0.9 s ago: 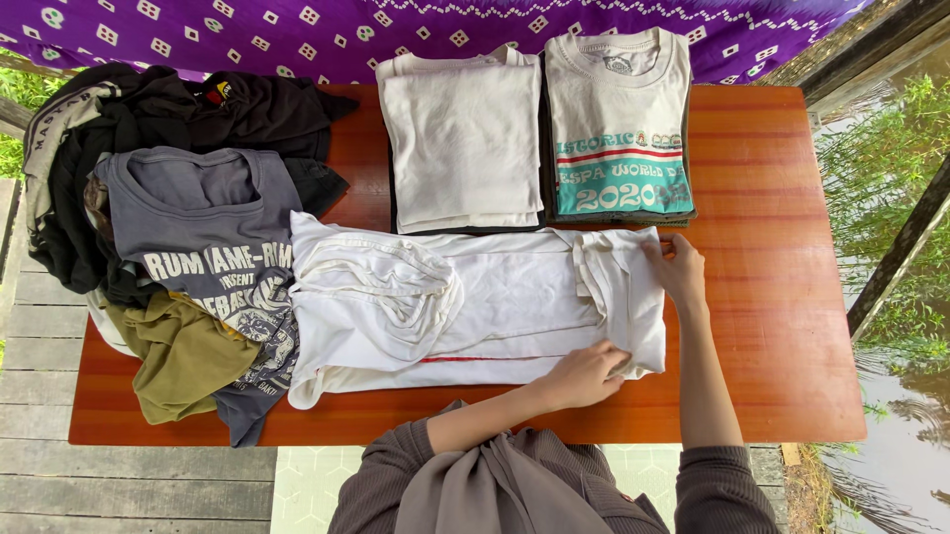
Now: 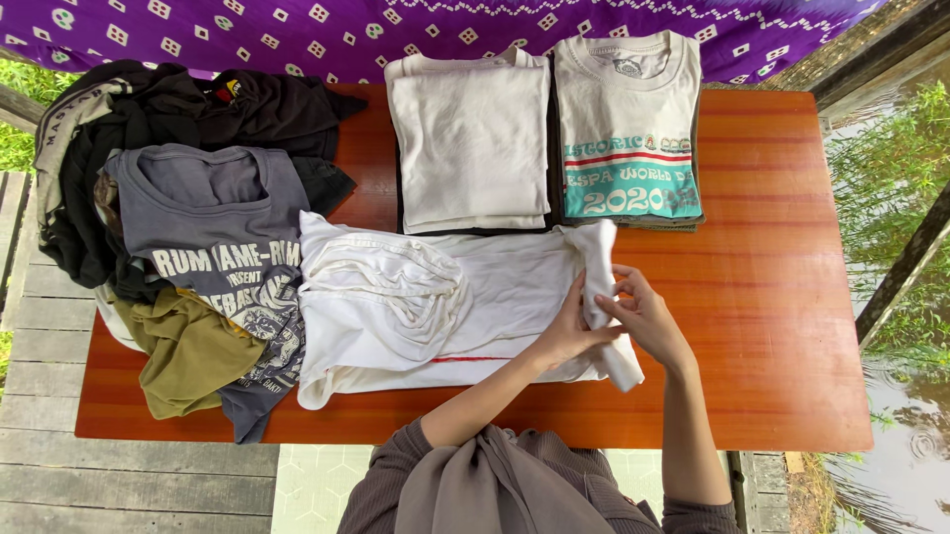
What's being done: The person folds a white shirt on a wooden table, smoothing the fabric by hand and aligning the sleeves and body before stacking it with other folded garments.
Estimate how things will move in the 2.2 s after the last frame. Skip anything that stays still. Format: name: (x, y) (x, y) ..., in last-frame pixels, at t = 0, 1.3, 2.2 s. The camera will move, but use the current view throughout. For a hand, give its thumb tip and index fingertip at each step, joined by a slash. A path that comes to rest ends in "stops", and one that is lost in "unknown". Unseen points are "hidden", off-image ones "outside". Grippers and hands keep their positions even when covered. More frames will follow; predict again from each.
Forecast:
white shirt: (468, 310) (431, 311) (491, 308)
left hand: (611, 330)/(588, 271) (476, 316)/(453, 277) (537, 289)/(536, 265)
right hand: (604, 296)/(606, 272) (548, 294)/(555, 286) (554, 290)/(589, 233)

